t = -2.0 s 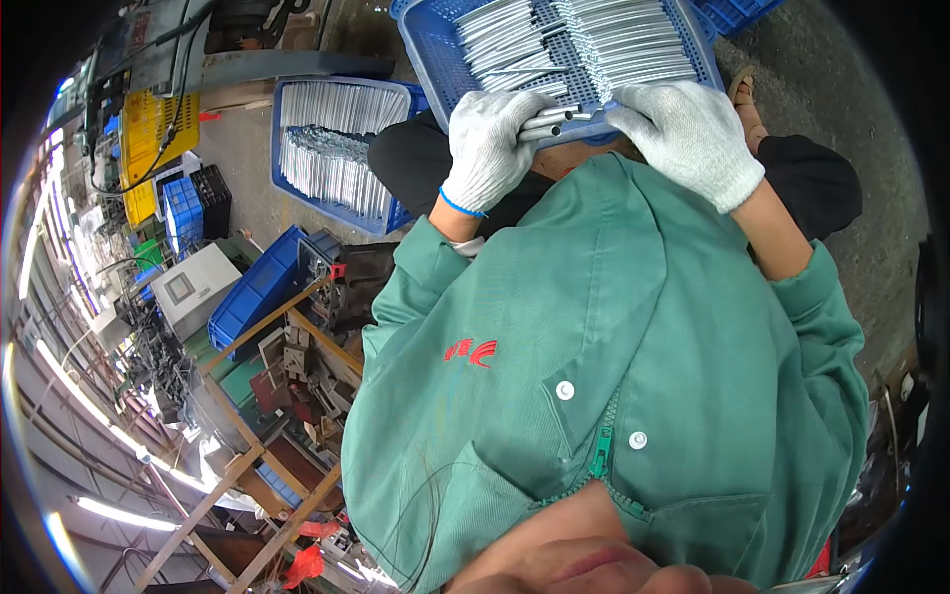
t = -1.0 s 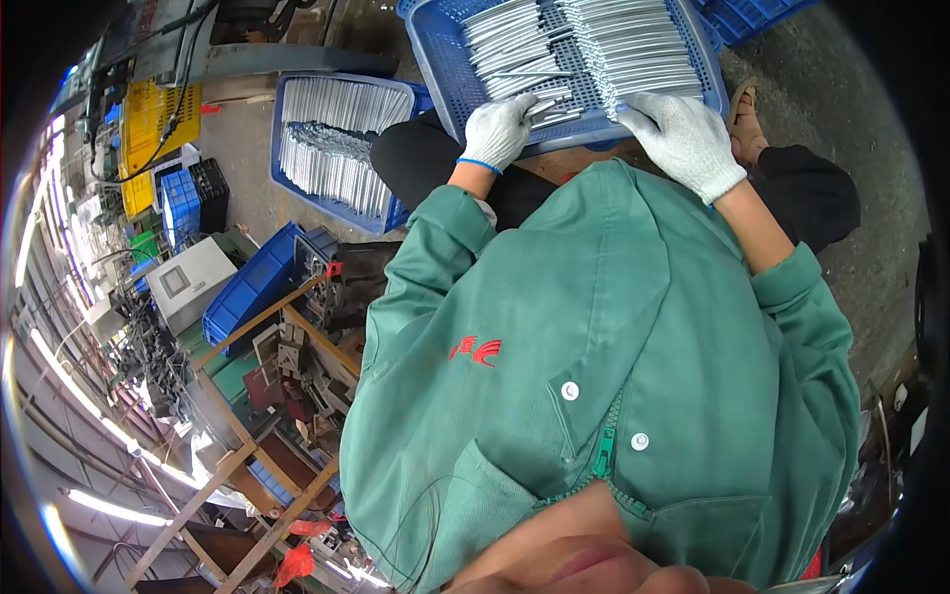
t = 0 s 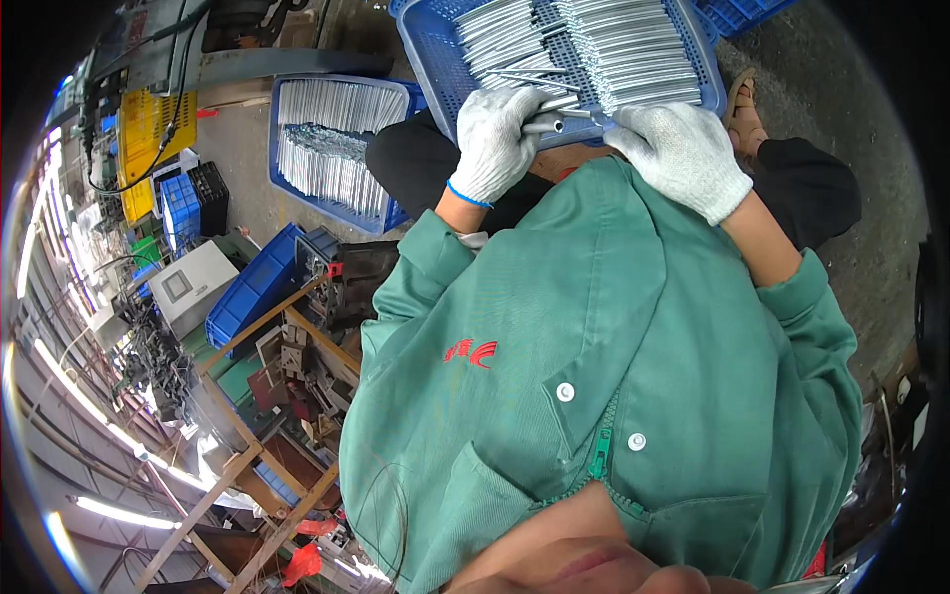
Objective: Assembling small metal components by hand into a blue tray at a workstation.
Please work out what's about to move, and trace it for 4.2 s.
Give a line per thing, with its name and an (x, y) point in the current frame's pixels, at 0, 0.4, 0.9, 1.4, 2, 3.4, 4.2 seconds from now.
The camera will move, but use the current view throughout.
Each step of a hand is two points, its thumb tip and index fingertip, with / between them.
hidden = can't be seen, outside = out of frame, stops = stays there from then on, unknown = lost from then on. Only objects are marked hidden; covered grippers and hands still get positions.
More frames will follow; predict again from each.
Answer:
bunch of silver metal tubes: (543, 117) (543, 122) (538, 117) (533, 111) (542, 129) (525, 107) (553, 115)
left hand: (542, 120)/(551, 103) (542, 125)/(552, 105) (538, 120)/(546, 100) (537, 120)/(542, 103) (560, 127)/(565, 109) (532, 116)/(529, 103) (564, 127)/(564, 110)
right hand: (617, 130)/(629, 125) (621, 124)/(629, 125) (615, 118)/(626, 121) (619, 121)/(632, 109) (618, 120)/(627, 112) stops

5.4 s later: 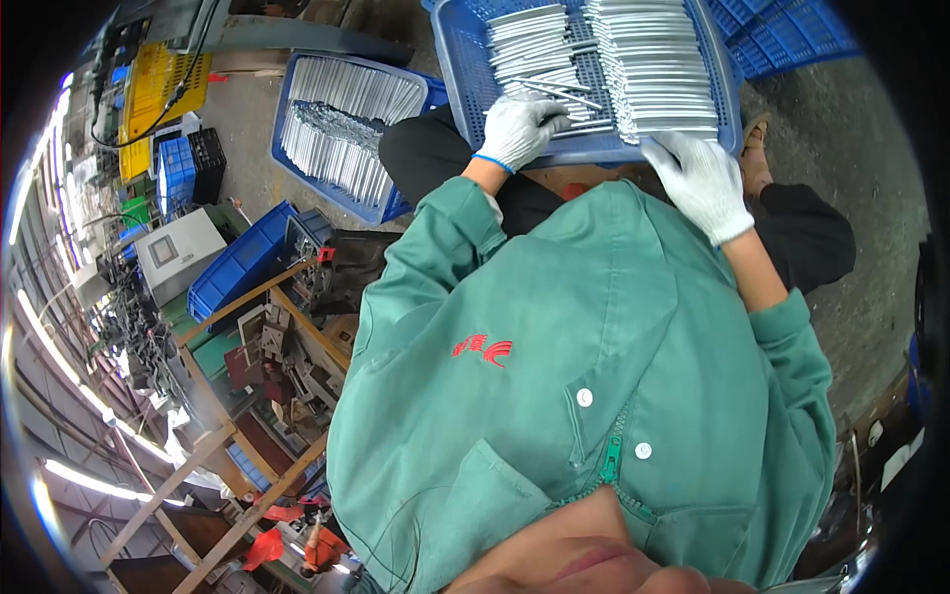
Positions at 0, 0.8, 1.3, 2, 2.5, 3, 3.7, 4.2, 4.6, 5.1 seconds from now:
bunch of silver metal tubes: hidden hidden (672, 120) (672, 87) (635, 92) (553, 101) (553, 138) (550, 158) (549, 167) (545, 119)
small blue-handled deburring tool: (641, 140) (675, 167) (680, 172) (652, 176) (653, 162) (653, 147) (635, 150) (628, 155) (625, 157) (628, 142)
left hand: (566, 121)/(562, 112) (593, 103)/(584, 85) (688, 139)/(676, 97) (677, 105)/(667, 91) (652, 88)/(665, 88) (570, 124)/(573, 107) (550, 155)/(560, 135) (547, 160)/(563, 137) (547, 160)/(563, 140) (529, 132)/(538, 110)
right hand: (648, 147)/(657, 138) (682, 179)/(687, 169) (685, 185)/(690, 170) (657, 186)/(664, 181) (612, 191)/(628, 187) (656, 157)/(662, 145) (644, 158)/(653, 142) (643, 165)/(651, 162) (640, 155)/(648, 153) (634, 150)/(644, 138)

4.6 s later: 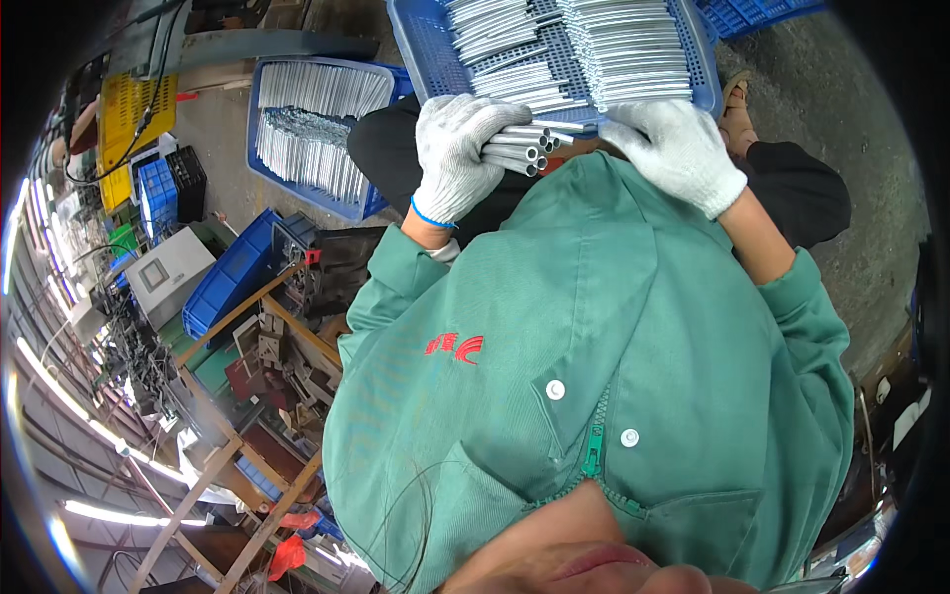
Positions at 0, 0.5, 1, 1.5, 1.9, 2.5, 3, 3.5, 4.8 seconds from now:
bunch of silver metal tubes: (518, 146) (513, 97) (512, 95) (523, 107) (522, 120) (515, 121) (518, 90) (521, 102) (502, 119)
small blue-handled deburring tool: (597, 126) (600, 111) (602, 108) (594, 118) (590, 117) (583, 111) (603, 110) (592, 115) (575, 117)
left hand: (515, 139)/(528, 116) (498, 112)/(505, 89) (523, 112)/(527, 96) (535, 122)/(533, 108) (512, 130)/(532, 103) (515, 124)/(526, 104) (519, 110)/(512, 91) (526, 124)/(532, 108) (510, 120)/(519, 109)
right hand: (612, 123)/(621, 120) (607, 119)/(617, 105) (609, 117)/(619, 101) (607, 123)/(618, 106) (604, 127)/(615, 116) (595, 120)/(606, 123) (609, 117)/(621, 106) (601, 121)/(610, 100) (583, 121)/(596, 130)

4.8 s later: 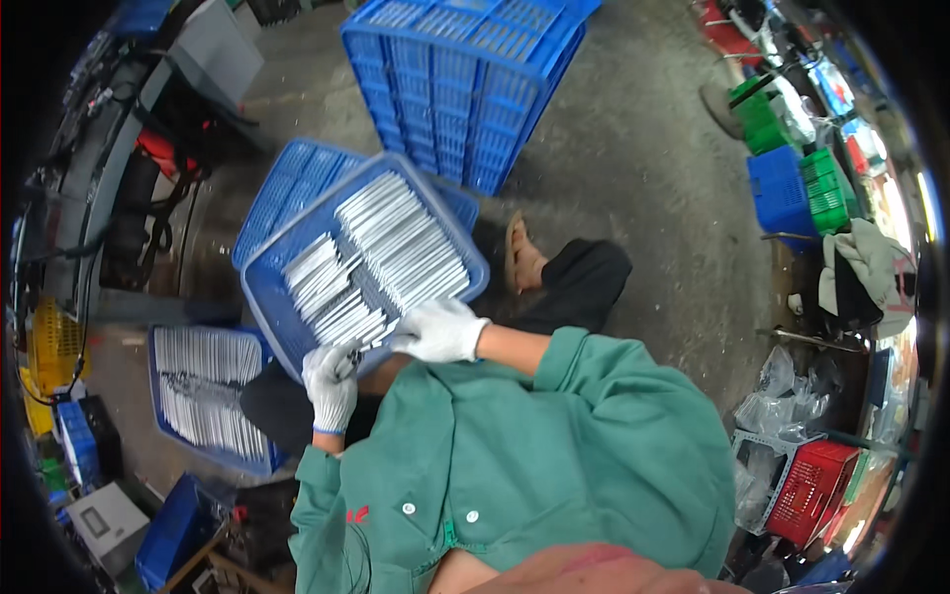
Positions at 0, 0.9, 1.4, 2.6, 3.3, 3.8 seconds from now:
bunch of silver metal tubes: (347, 361) (350, 328) (350, 338) (351, 345) (346, 328) (355, 344)
small blue-handled deburring tool: (393, 340) (406, 311) (399, 319) stops
left hand: (353, 359)/(356, 349) (362, 340)/(365, 321) (359, 347)/(363, 332) (353, 351)/(352, 333) (356, 342)/(355, 325) (363, 356)/(365, 336)
right hand: (399, 341)/(413, 342) (416, 316)/(414, 299) (409, 325)/(409, 308) (397, 325)/(405, 318) (403, 321)/(406, 305) (403, 326)/(407, 310)

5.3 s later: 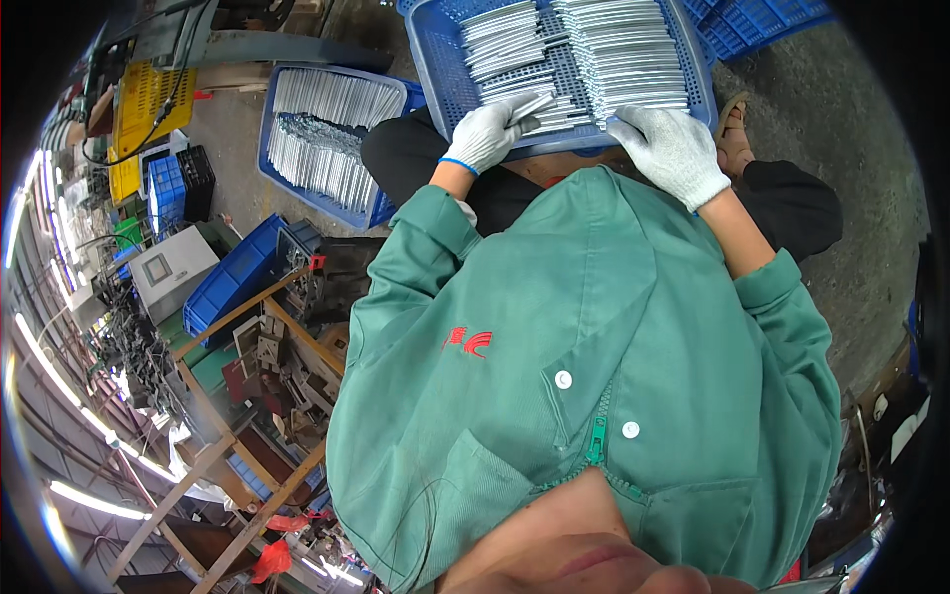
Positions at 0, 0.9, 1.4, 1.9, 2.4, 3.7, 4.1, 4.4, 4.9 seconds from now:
bunch of silver metal tubes: (528, 107) (534, 121) (535, 128) (522, 112) (525, 114) (532, 129) (525, 118) (533, 113) (540, 119)
small blue-handled deburring tool: (610, 119) (595, 127) (594, 120) (594, 115) (600, 122) (585, 133) (603, 124) stops
left hand: (530, 121)/(529, 108) (545, 127)/(550, 112) (541, 131)/(549, 113) (530, 124)/(532, 106) (542, 128)/(537, 116) (538, 131)/(541, 114) (520, 130)/(519, 114) (543, 130)/(543, 120) (551, 131)/(556, 121)
right hand: (615, 125)/(625, 115) (603, 141)/(612, 127) (605, 128)/(609, 123) (602, 120)/(612, 110) (608, 130)/(618, 118) (595, 141)/(605, 138) (605, 130)/(617, 119) stops

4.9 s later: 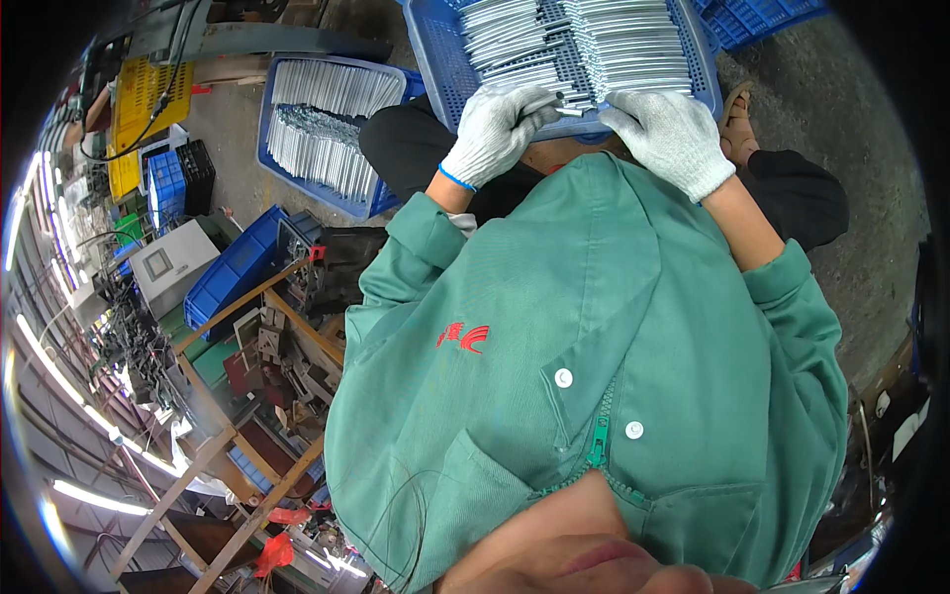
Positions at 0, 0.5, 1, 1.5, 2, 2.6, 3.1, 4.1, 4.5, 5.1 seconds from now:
bunch of silver metal tubes: hidden hidden hidden hidden hidden hidden hidden (648, 95) (654, 96) (636, 53)
small blue-handled deburring tool: (598, 108) (592, 116) (593, 105) (603, 108) (600, 106) (596, 109) (602, 96) (652, 141) (677, 139) (648, 156)
left hand: (551, 116)/(557, 106) (539, 114)/(556, 97) (538, 115)/(548, 98) (544, 121)/(540, 109) (561, 120)/(563, 108) (555, 112)/(555, 99) (546, 107)/(544, 93) (535, 66)/(529, 59) (670, 120)/(650, 91) (664, 70)/(656, 70)
right hand: (608, 111)/(619, 106) (605, 121)/(616, 121) (599, 116)/(603, 112) (610, 115)/(620, 105) (609, 112)/(616, 101) (607, 113)/(613, 109) (613, 108)/(616, 102) (660, 152)/(663, 141) (681, 153)/(682, 137) (655, 160)/(656, 153)

